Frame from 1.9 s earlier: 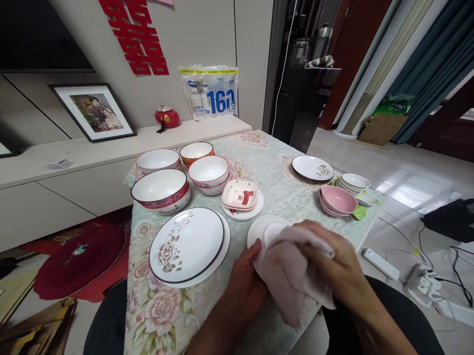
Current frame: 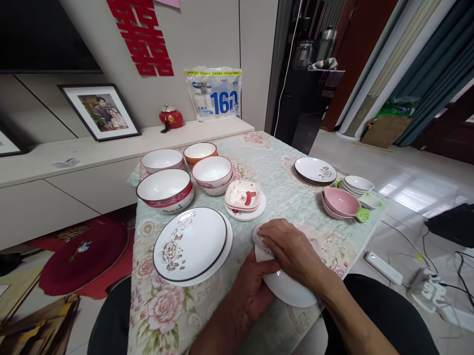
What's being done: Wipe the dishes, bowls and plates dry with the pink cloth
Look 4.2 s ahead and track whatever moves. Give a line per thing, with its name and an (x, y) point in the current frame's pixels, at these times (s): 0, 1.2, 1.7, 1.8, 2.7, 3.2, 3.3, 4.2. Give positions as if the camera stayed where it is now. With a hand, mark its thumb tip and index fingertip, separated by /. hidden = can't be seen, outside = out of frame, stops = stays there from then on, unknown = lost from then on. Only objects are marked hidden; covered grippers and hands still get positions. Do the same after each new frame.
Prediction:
plain white plate: (290, 268) (288, 260) (288, 262) (286, 262) (284, 257) (284, 256) (284, 256) (289, 252)
pale pink cloth: (265, 247) (278, 236) (307, 236) (296, 234) (295, 253) (281, 234) (287, 239) (320, 250)
left hand: (285, 267)/(278, 242) (261, 236)/(275, 231) (259, 236)/(273, 231) (254, 234)/(273, 230) (257, 236)/(274, 232) (259, 237)/(273, 234) (259, 237)/(273, 235) (264, 240)/(271, 229)
right hand: (267, 237)/(258, 235) (277, 229)/(272, 225) (274, 234)/(264, 230) (267, 245)/(255, 245) (302, 247)/(300, 248) (282, 230)/(275, 223) (289, 231)/(285, 229) (303, 214)/(295, 216)

